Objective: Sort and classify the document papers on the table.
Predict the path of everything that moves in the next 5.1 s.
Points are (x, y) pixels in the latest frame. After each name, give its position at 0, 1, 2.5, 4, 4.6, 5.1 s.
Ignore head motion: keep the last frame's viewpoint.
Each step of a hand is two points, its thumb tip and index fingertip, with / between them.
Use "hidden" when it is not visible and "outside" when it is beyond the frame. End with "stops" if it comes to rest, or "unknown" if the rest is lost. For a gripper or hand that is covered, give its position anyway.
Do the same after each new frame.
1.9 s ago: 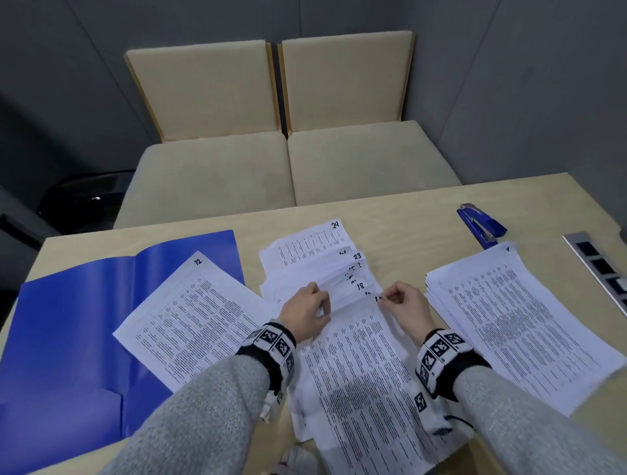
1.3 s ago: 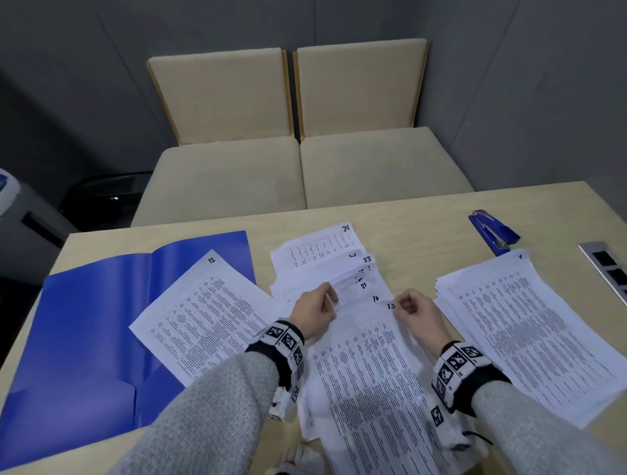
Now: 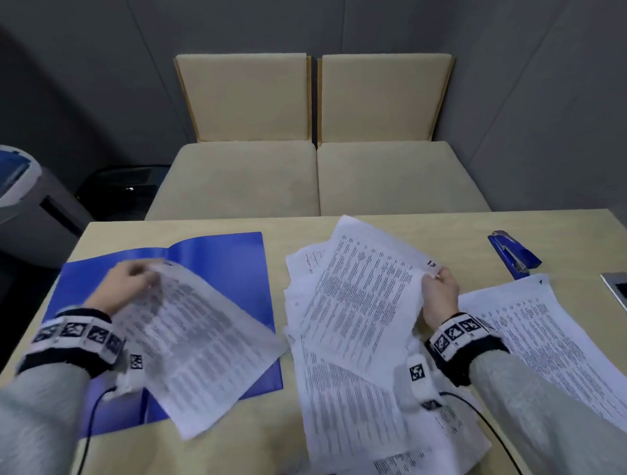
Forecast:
printed sheet numbered 12: (196, 343) (242, 384) (174, 392) stops
printed sheet numbered 13: (364, 299) (237, 335) stops
printed sheet numbered 16: hidden (357, 363) (379, 400) (383, 412) (382, 407) (372, 403)
left hand: (158, 276)/(162, 282) (260, 309)/(259, 311) (350, 302)/(351, 298) (360, 329)/(362, 326) (357, 300)/(355, 304) (333, 285)/(343, 282)
right hand: (428, 283)/(427, 270) (356, 313)/(367, 305) (406, 345)/(421, 343) (392, 335)/(402, 329) (389, 331)/(397, 331) (391, 331)/(394, 332)

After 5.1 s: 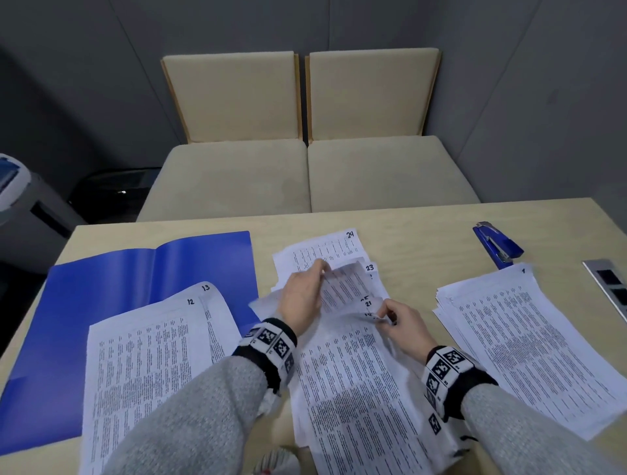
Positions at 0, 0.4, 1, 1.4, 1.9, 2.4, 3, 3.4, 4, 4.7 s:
printed sheet numbered 11: (335, 291) (221, 252) (171, 410) (181, 382) stops
printed sheet numbered 14: hidden hidden hidden hidden hidden (353, 266) (345, 265) (329, 236) (297, 217) (338, 268)
printed sheet numbered 15: hidden (329, 302) (329, 302) (329, 302) (329, 302) (329, 302) (329, 302) (333, 292) (412, 239) (388, 164)
printed sheet numbered 16: (358, 394) (339, 431) (343, 406) (358, 382) (357, 358) (354, 348) (343, 358) (357, 372) stops
printed sheet numbered 19: hidden hidden hidden hidden (356, 303) (359, 305) hidden hidden hidden (420, 245)
left hand: (316, 279)/(325, 276) (160, 183)/(179, 175) (193, 310)/(192, 295) (332, 295)/(336, 282) (342, 271)/(348, 275) (345, 268)/(347, 256) (348, 260)/(343, 262) (309, 208)/(324, 195) (278, 99)/(273, 109) (349, 182)/(347, 183)
right hand: (376, 323)/(379, 324) (379, 324)/(379, 327) (380, 325)/(378, 315) (379, 319)/(381, 320) (375, 317)/(378, 311) (383, 293)/(377, 307) (364, 299)/(373, 298) (375, 305)/(378, 305) (439, 201)/(437, 199) (387, 189)/(398, 198)

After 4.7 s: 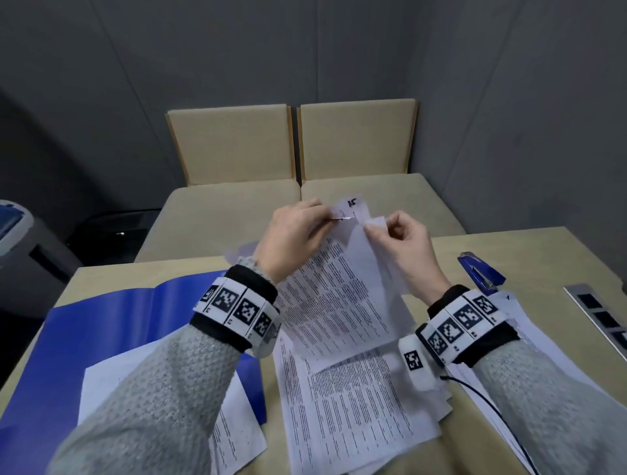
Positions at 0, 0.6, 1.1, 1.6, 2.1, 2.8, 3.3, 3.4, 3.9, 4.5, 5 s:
printed sheet numbered 14: (328, 299) (226, 201) (232, 205) (265, 247) (268, 248) (268, 270) (276, 308) (292, 308) (316, 324) (323, 260) (303, 265)
printed sheet numbered 15: (355, 211) (186, 100) (193, 108) (251, 163) (254, 170) (273, 200) (309, 222) (319, 228) (340, 235) hidden hidden
printed sheet numbered 16: (353, 402) (353, 402) (353, 402) (353, 402) (331, 314) (343, 306) (374, 291) (374, 268) (378, 240) (382, 214) hidden
printed sheet numbered 19: (394, 274) (373, 231) (383, 316) (357, 415) stops
left hand: (334, 221)/(333, 221) (144, 135)/(150, 102) (155, 142)/(157, 101) (212, 189)/(223, 151) (218, 195)/(229, 159) (234, 202)/(247, 178) (273, 229)/(286, 228) (289, 223)/(295, 221) (316, 227)/(317, 228) (293, 239)/(259, 209) (260, 244)/(256, 233)
right hand: (368, 226)/(378, 233) (413, 206)/(412, 203) (450, 269)/(443, 257) (385, 320)/(383, 316) (367, 327)/(383, 316) (380, 304)/(377, 315) (402, 231)/(397, 232) (398, 207)/(393, 208) (347, 247)/(344, 240) (359, 251)/(358, 237) (347, 268)/(367, 256)

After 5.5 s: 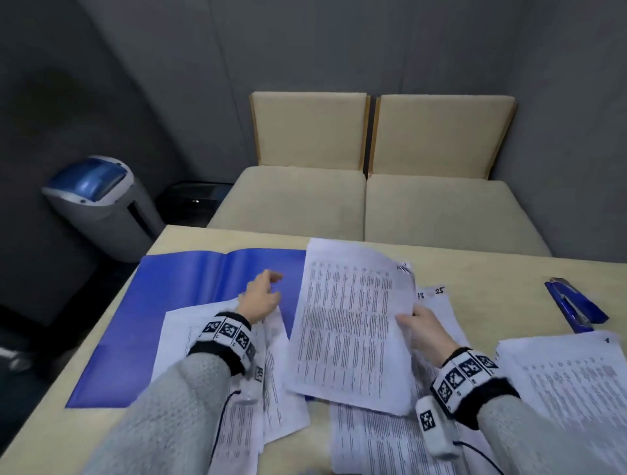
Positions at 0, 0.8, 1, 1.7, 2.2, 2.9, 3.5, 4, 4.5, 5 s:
printed sheet numbered 13: (282, 387) (281, 376) (296, 367) (312, 289) stops
printed sheet numbered 11: (211, 387) (219, 385) (230, 372) (263, 327) stops
printed sheet numbered 14: (351, 325) (340, 271) (307, 292) (325, 281) stops
printed sheet numbered 19: (382, 439) (382, 439) (382, 439) (382, 439) (408, 412) (412, 422) (407, 417) (408, 410) hidden hidden
printed sheet numbered 18: (419, 299) (419, 299) (419, 299) (419, 299) (419, 299) (409, 306) (414, 285) (376, 247) (423, 382) (412, 376)
left hand: (277, 292)/(280, 278) (229, 319)/(237, 319) (245, 316)/(253, 309) (260, 296)/(260, 284) (388, 351)/(385, 328) (367, 332)/(363, 308) (363, 307)/(357, 314) (298, 218)/(297, 227) (373, 334)/(369, 339) (371, 314)/(379, 303)
right hand: (398, 319)/(388, 314) (379, 306)/(376, 285) (344, 325)/(332, 310) (321, 322)/(325, 301) (453, 365)/(459, 349) (450, 354)/(450, 351) (453, 352)/(452, 351) (463, 351)/(461, 345) (432, 339)/(437, 336) (431, 337)/(438, 336)

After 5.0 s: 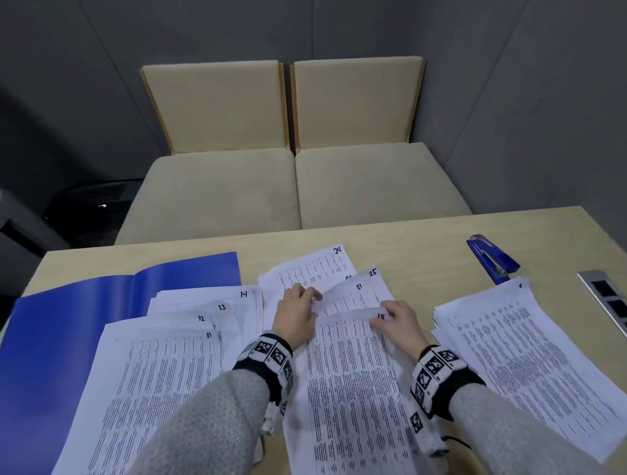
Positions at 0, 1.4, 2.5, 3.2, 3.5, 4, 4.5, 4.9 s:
printed sheet numbered 18: (353, 394) (354, 397) (366, 407) (366, 415) (368, 410) (368, 407) (387, 406) (383, 405)
printed sheet numbered 20: hidden (336, 275) (332, 297) (359, 324) (358, 325) (358, 320) hidden hidden
printed sheet numbered 21: (341, 297) (354, 306) hidden (353, 307) (353, 308) (355, 305) (363, 317) (361, 316)
printed sheet numbered 25: (374, 283) (385, 291) (373, 290) (373, 290) (373, 290) (373, 290) (384, 305) (388, 307)
left hand: (311, 310)/(318, 297) (320, 273)/(315, 283) (309, 284)/(310, 293) (327, 315)/(327, 307) (326, 310)/(326, 314) (332, 305)/(326, 319) (333, 315)/(328, 312) (334, 320)/(342, 310)
right hand: (373, 319)/(381, 316) (376, 327)/(383, 327) (393, 320)/(390, 318) (386, 340)/(390, 324) (381, 333)/(386, 333) (383, 330)/(384, 327) (394, 329)/(397, 327) (395, 326)/(395, 324)

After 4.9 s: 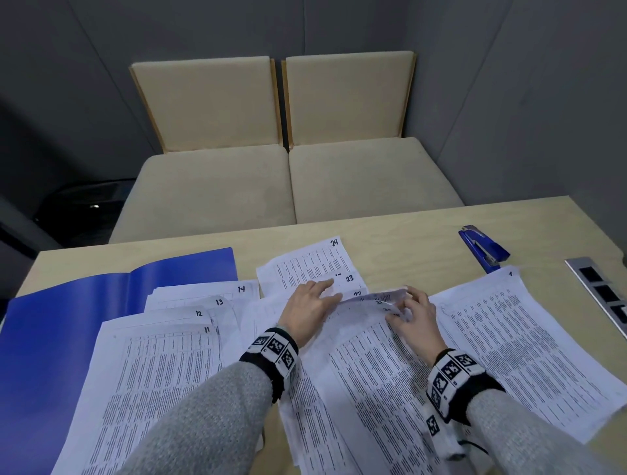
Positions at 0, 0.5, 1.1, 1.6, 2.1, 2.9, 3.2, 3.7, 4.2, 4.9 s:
printed sheet numbered 18: (380, 392) (380, 396) (376, 396) (396, 405) (380, 393) (382, 399) (383, 400) (385, 405) stops
printed sheet numbered 20: hidden hidden (353, 313) (354, 316) (355, 320) (355, 327) (357, 327) hidden hidden hidden
printed sheet numbered 21: (357, 307) (354, 306) (351, 304) (348, 306) (345, 308) (347, 316) (348, 316) hidden hidden hidden
printed sheet numbered 22: (351, 296) (332, 299) (292, 265) (309, 275) (346, 294) (343, 318) (343, 318) (343, 318) (335, 342) (343, 325)
printed sheet numbered 23: (345, 283) (345, 283) (345, 283) (345, 283) (345, 283) (327, 285) (290, 281) (280, 237) (280, 225) (315, 256)
left hand: (331, 312)/(338, 302) (319, 293)/(311, 316) (245, 223)/(262, 216) (243, 223)/(261, 219) (314, 302)/(325, 305) (298, 281)/(300, 284) (263, 242)/(268, 244) (207, 195)/(210, 198) (212, 204)/(212, 206) (256, 229)/(260, 225)
right hand: (390, 316)/(390, 313) (390, 319)/(395, 320) (382, 322)/(387, 321) (403, 325)/(391, 310) (375, 313)/(374, 310) (378, 322)/(373, 319) (380, 327)/(369, 318) (393, 330)/(389, 326) (398, 330)/(398, 324) (385, 330)/(378, 327)

